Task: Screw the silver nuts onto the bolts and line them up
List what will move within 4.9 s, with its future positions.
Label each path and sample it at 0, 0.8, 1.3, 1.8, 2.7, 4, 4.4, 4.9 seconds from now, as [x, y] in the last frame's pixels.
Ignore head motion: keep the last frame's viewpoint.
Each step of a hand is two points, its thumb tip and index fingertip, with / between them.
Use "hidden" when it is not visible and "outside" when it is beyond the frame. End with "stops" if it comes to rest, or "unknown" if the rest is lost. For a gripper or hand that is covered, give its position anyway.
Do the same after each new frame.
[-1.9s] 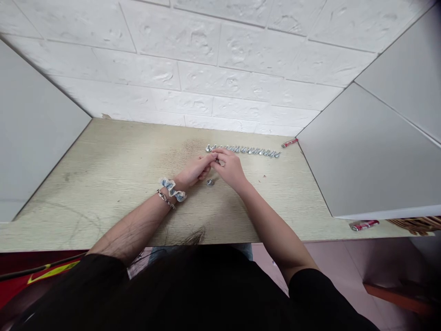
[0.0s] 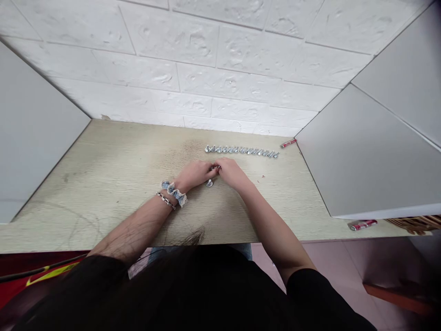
left hand: [219, 170]/[214, 173] [211, 151]/[212, 163] [210, 149]/[210, 160] [203, 150]/[209, 153] [205, 150]/[211, 155] [212, 153]/[214, 156] stops
right hand: [219, 169]/[213, 171] [215, 157]/[208, 154] [211, 159]/[207, 152] [210, 160]/[208, 158] [210, 163]/[211, 164] [218, 155]/[215, 154] [215, 155]/[214, 156] [214, 155]/[212, 154]

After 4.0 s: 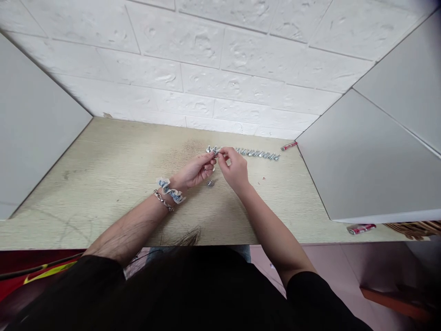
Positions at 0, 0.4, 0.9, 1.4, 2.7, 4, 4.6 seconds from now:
right hand: [220, 156]/[217, 155] [217, 156]/[216, 157] [216, 156]/[213, 155] [215, 157]/[213, 158] [206, 168]/[204, 168] [210, 159]/[205, 156] [214, 156]/[210, 156]

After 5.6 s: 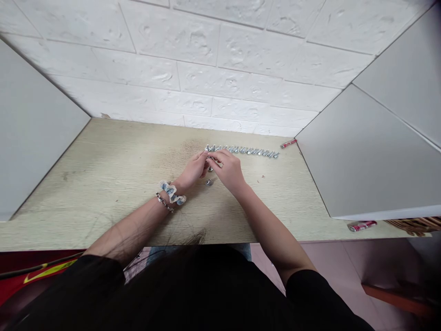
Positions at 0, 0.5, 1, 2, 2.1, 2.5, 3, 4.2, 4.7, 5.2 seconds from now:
right hand: [208, 159]/[204, 156] [210, 159]/[201, 159] [208, 157]/[215, 165] [209, 159]/[206, 156] [211, 160]/[205, 155] [209, 159]/[211, 164] [212, 155]/[209, 153] [210, 159]/[202, 155] [209, 159]/[209, 163] [211, 157]/[212, 164]

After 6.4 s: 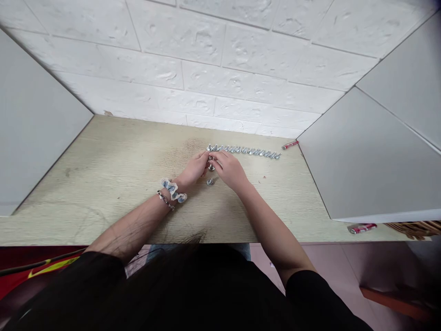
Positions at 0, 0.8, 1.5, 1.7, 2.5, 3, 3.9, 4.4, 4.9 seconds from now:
left hand: [210, 152]/[210, 162] [209, 152]/[209, 161] [212, 152]/[211, 165] [212, 149]/[213, 165] [209, 146]/[208, 163] [210, 146]/[212, 165] [211, 147]/[209, 164] [209, 148]/[208, 164] [217, 155]/[219, 163]
right hand: [211, 160]/[207, 158] [212, 160]/[206, 156] [210, 161]/[212, 165] [208, 159]/[215, 167] [209, 160]/[208, 158] [209, 160]/[214, 163] [213, 159]/[210, 160] [211, 162]/[207, 160] [210, 159]/[214, 165]

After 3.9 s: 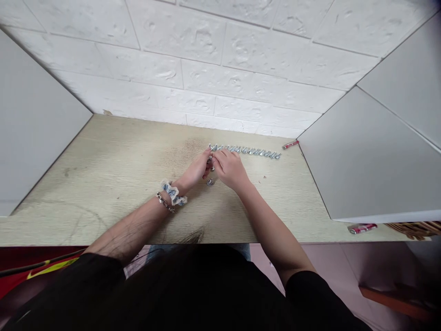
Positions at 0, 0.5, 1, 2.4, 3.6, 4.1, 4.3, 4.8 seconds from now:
left hand: [211, 147]/[209, 164] [209, 148]/[208, 164] [217, 155]/[219, 163] [220, 160]/[223, 161] [215, 148]/[216, 158] [222, 157]/[219, 167] [224, 160]/[219, 169] [217, 150]/[218, 163]
right hand: [213, 158]/[210, 160] [211, 162]/[207, 160] [211, 159]/[214, 164] [205, 162]/[209, 162] [216, 156]/[209, 152] [214, 158]/[211, 147] [213, 160]/[208, 146] [208, 162]/[206, 149]

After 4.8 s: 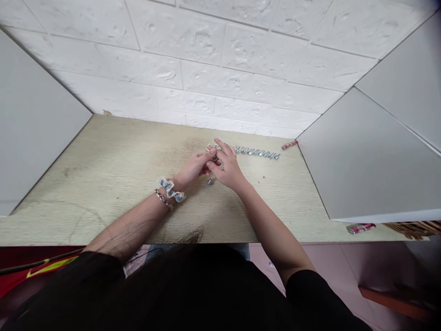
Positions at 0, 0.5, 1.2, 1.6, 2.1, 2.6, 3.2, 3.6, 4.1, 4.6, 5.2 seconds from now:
left hand: [217, 150]/[217, 163] [213, 147]/[216, 158] [225, 165]/[224, 171] [223, 162]/[220, 166] [212, 149]/[216, 153] [217, 151]/[217, 159] [216, 149]/[217, 157] [216, 151]/[218, 152] [216, 149]/[214, 154] [215, 147]/[216, 156] [215, 149]/[210, 159]
right hand: [207, 162]/[205, 149] [214, 154]/[210, 154] [209, 160]/[209, 147] [211, 163]/[204, 153] [216, 155]/[215, 156] [214, 157]/[209, 153] [215, 156]/[212, 154] [215, 156]/[212, 152] [216, 155]/[213, 153] [214, 155]/[211, 154] [213, 156]/[211, 157]

